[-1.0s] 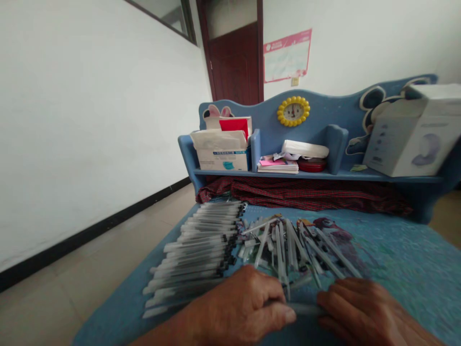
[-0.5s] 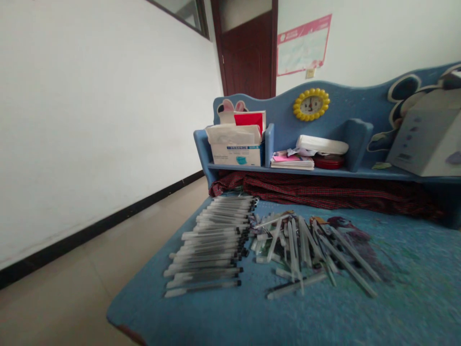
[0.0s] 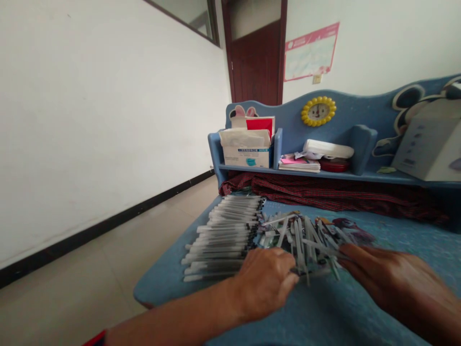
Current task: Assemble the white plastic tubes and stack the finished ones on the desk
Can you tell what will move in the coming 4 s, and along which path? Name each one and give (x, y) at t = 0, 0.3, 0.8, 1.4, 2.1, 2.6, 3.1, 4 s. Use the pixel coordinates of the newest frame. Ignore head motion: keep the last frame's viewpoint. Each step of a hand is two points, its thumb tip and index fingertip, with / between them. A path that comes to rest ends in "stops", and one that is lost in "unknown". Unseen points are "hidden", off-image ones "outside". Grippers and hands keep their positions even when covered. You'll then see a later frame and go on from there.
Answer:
translucent white pen tube: (313, 244) (310, 235) (316, 226) hidden hidden hidden hidden hidden
translucent white pen tube: hidden hidden hidden (242, 256) (311, 247) (314, 243) (308, 248) (309, 248)
left hand: (296, 279)/(289, 281) (296, 254)/(294, 239) (222, 267)/(224, 269) (234, 263)/(234, 270) (302, 258)/(303, 264) (304, 250)/(309, 250) (299, 256)/(305, 255) (301, 256)/(306, 258)

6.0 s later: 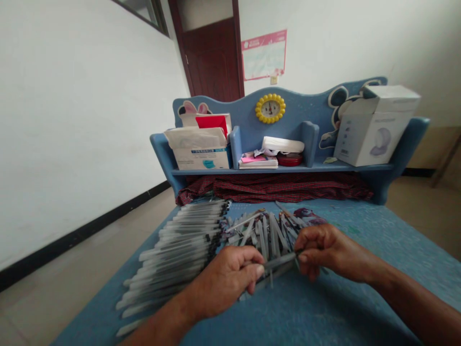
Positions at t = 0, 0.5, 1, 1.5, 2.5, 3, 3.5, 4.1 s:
translucent white pen tube: (272, 263) (266, 252) (267, 255) (232, 227) (264, 269) (298, 257) (324, 248) (295, 228)
left hand: (261, 269)/(266, 277) (258, 261)/(260, 268) (259, 262)/(261, 270) (231, 231)/(231, 237) (256, 278)/(248, 295) unknown
right hand: (297, 258)/(300, 257) (291, 243)/(284, 237) (290, 249)/(287, 253) (322, 209)/(324, 214) (290, 273)/(297, 278) unknown

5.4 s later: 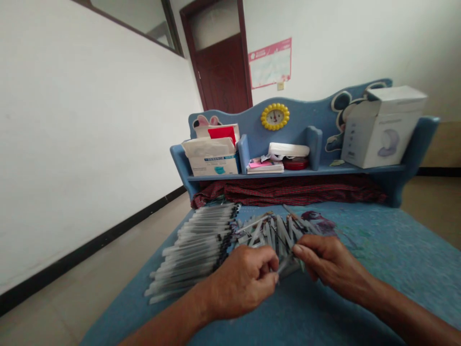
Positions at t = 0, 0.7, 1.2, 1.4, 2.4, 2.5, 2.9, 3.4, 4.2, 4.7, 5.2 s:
translucent white pen tube: (283, 266) (288, 258) (288, 257) (288, 255) (286, 253) (286, 254) (287, 254) (288, 254) (279, 242) (281, 244) (262, 235)
left hand: (273, 279)/(276, 281) (284, 273)/(282, 271) (283, 263)/(276, 284) (283, 262)/(276, 283) (283, 261)/(273, 282) (283, 261)/(273, 283) (283, 261)/(272, 282) (282, 261)/(272, 282) (275, 249)/(266, 266) (276, 253)/(269, 266) (260, 242)/(252, 253)
right hand: (293, 249)/(309, 271) (298, 240)/(315, 262) (304, 243)/(311, 258) (303, 243)/(304, 253) (300, 237)/(310, 255) (299, 237)/(314, 258) (298, 238)/(312, 257) (300, 241)/(301, 246) (303, 236)/(301, 238) (295, 229)/(304, 243) (340, 199)/(340, 209)

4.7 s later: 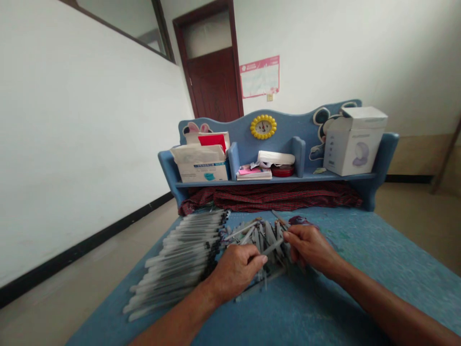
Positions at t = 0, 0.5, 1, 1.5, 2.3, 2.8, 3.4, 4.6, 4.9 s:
translucent white pen tube: (269, 250) (251, 242) (246, 238) (268, 253) (269, 261) (268, 279) (281, 230) hidden hidden
left hand: (264, 259)/(258, 272) (248, 248)/(241, 261) (248, 247)/(247, 257) (262, 262)/(258, 277) (259, 266)/(247, 283) (231, 289)/(217, 310) (256, 255)/(255, 255) (186, 261)/(186, 264) (203, 247)/(202, 252)
right hand: (282, 234)/(290, 248) (322, 205)/(323, 214) (288, 271)/(282, 274) (282, 237)/(283, 248) (283, 264)/(291, 273) (301, 276)/(319, 287) (289, 239)/(287, 240) (276, 247)/(281, 256) (274, 242)/(279, 250)

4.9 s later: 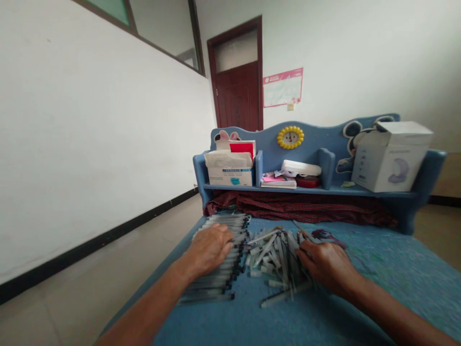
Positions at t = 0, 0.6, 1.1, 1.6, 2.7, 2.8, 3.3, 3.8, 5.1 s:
translucent white pen tube: hidden (287, 239) (284, 241) (284, 241) (285, 243) (285, 242) (284, 240) (282, 239) (289, 256)
left hand: (233, 244)/(230, 249) (281, 246)/(282, 245) (274, 247)/(272, 249) (275, 247)/(273, 248) (275, 248)/(273, 250) (275, 248)/(273, 250) (273, 246)/(271, 248) (272, 244)/(271, 248) (283, 260)/(276, 268)
right hand: (301, 250)/(305, 259) (299, 232)/(306, 249) (302, 239)/(306, 245) (303, 233)/(306, 244) (303, 235)/(307, 246) (303, 238)/(307, 244) (305, 237)/(308, 242) (313, 229)/(318, 239) (300, 261)/(307, 268)

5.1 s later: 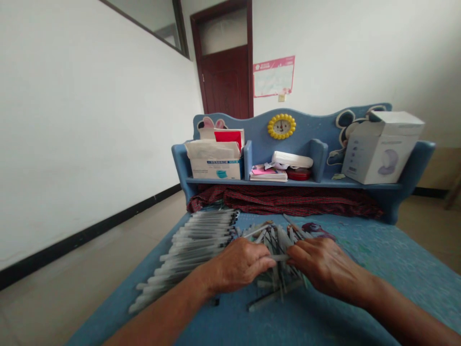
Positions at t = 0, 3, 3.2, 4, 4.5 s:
translucent white pen tube: hidden hidden (238, 244) (284, 254) (282, 255)
left hand: (273, 263)/(265, 272) (193, 282)/(191, 288) (231, 263)/(231, 265) (273, 261)/(274, 261) (272, 261)/(274, 262)
right hand: (291, 262)/(298, 270) (306, 250)/(302, 247) (301, 249)/(299, 254) (297, 249)/(305, 265) (296, 249)/(305, 265)

